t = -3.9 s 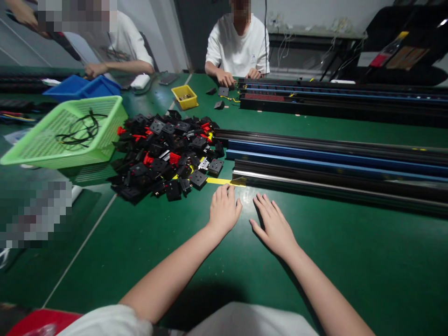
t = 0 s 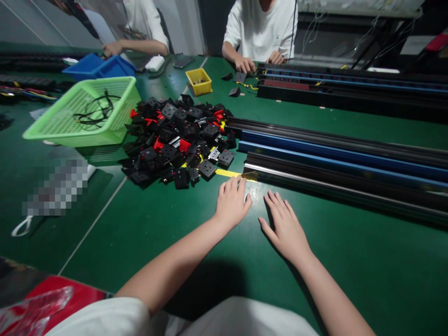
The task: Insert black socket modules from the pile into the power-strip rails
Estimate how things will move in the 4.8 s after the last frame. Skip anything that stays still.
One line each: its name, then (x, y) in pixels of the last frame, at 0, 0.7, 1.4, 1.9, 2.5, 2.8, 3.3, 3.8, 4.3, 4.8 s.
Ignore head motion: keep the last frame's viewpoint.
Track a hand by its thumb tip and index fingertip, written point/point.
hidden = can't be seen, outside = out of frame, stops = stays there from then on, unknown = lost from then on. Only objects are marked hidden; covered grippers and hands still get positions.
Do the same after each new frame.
long black and silver power-strip rail: (344, 189) (344, 189) (344, 189) (344, 189) (344, 189) (395, 191) (391, 194) (399, 192) (381, 190) (358, 186)
left hand: (248, 195)/(245, 180) (247, 195)/(245, 180) (247, 194)/(245, 181) (247, 194)/(245, 181) (247, 194)/(246, 181) (248, 194)/(246, 181) (236, 183)/(239, 180) (228, 170)/(233, 165) (233, 164)/(233, 157) (230, 162)/(227, 155)

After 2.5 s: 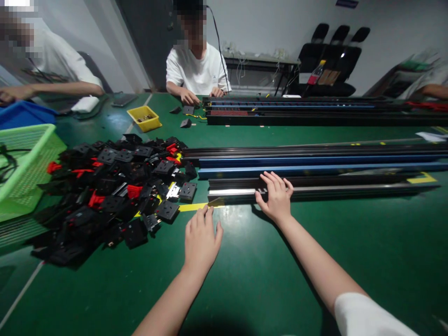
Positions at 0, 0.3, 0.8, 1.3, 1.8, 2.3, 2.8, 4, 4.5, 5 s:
long black and silver power-strip rail: (318, 189) (317, 188) (316, 189) (318, 187) (312, 187) (301, 187) stops
left hand: (217, 223)/(213, 209) (218, 223)/(213, 209) (202, 215)/(206, 210) (190, 206)/(195, 198) (194, 197)/(193, 189) (192, 195)/(187, 188) (194, 196)/(193, 186) (192, 194)/(184, 180) (196, 195)/(194, 182) (198, 195)/(191, 182)
right hand: (258, 192)/(261, 176) (256, 189)/(258, 175) (257, 191)/(257, 179) (247, 192)/(247, 180) stops

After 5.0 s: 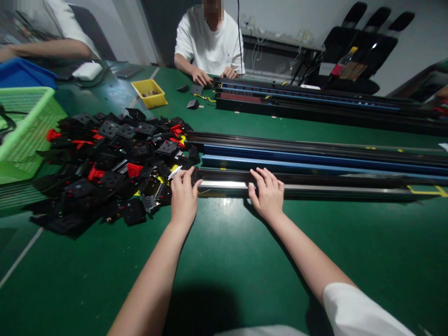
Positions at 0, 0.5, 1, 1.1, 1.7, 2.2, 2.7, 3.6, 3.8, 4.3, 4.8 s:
black socket module: (195, 175) (187, 177) (193, 177) (194, 176) (193, 177) (198, 177) (206, 177) (207, 178) (212, 178) (220, 176) (244, 177)
left hand: (200, 181)/(194, 167) (186, 178)/(183, 164) (187, 173)/(191, 168) (186, 172)/(191, 167) (183, 173)/(188, 166) (192, 174)/(194, 164) (203, 177)/(202, 164) (207, 182)/(200, 177) (208, 182)/(205, 174) (196, 176)/(203, 176) (192, 175)/(200, 177)
right hand: (250, 185)/(251, 171) (251, 185)/(252, 171) (250, 185)/(251, 171) (251, 185)/(252, 171) (250, 185)/(251, 171) (250, 185)/(251, 171) (250, 185)/(251, 171) (250, 186)/(252, 171) (251, 185)/(252, 171) (210, 207)/(214, 180) (234, 201)/(238, 179)

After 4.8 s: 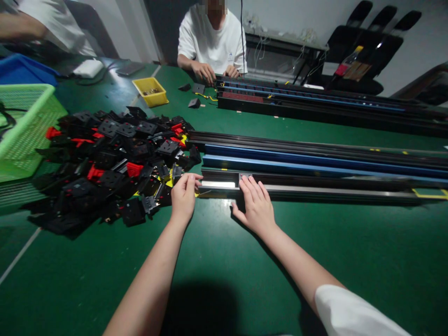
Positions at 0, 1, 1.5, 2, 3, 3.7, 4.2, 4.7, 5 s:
black socket module: (178, 172) (178, 172) (176, 179) (178, 179) (188, 177) (190, 179) (184, 182) (188, 176) (193, 179)
left hand: (193, 176)/(201, 178) (188, 177)/(195, 179) (185, 179)/(181, 170) (187, 178)/(183, 170) (190, 184)/(185, 169) (192, 184)/(186, 172) (178, 177)/(176, 171) (189, 177)/(184, 166) (188, 174)/(190, 166)

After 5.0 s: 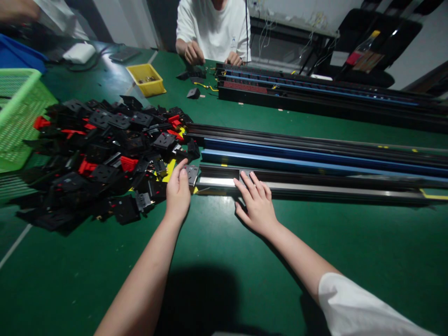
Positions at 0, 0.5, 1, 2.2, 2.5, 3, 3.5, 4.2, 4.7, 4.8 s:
black socket module: (246, 175) (246, 175) (246, 175) (246, 175) (246, 175) (246, 175) (247, 177) (256, 178) stops
black socket module: (191, 175) (198, 174) (205, 175) (233, 177) (234, 177) (234, 178) (232, 178) (242, 178) stops
left hand: (185, 170)/(188, 160) (192, 171)/(193, 160) (206, 177)/(200, 161) (224, 193)/(225, 172) (223, 191)/(225, 172) (224, 190)/(227, 172) (223, 192)/(223, 170) (196, 170)/(192, 171) (200, 157)/(197, 140) (200, 159)/(198, 141)

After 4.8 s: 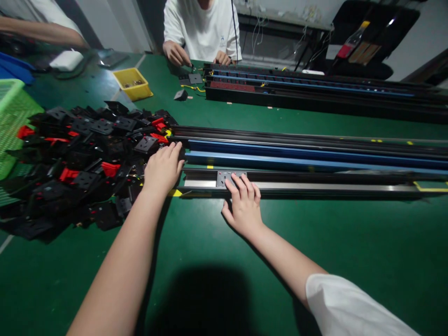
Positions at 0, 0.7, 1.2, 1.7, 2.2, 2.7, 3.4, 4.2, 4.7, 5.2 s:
black socket module: (180, 152) (176, 169) (175, 170) (175, 169) (161, 160) (167, 164) (167, 171) (176, 178) (179, 177) (180, 177)
left hand: (183, 162)/(181, 143) (183, 175)/(176, 159) (181, 176)/(176, 160) (176, 177)/(174, 165) (165, 172)/(149, 155) (171, 173)/(155, 157) (166, 167)/(159, 159) (169, 170)/(172, 168) (172, 171)/(177, 163) (173, 170)/(175, 161)

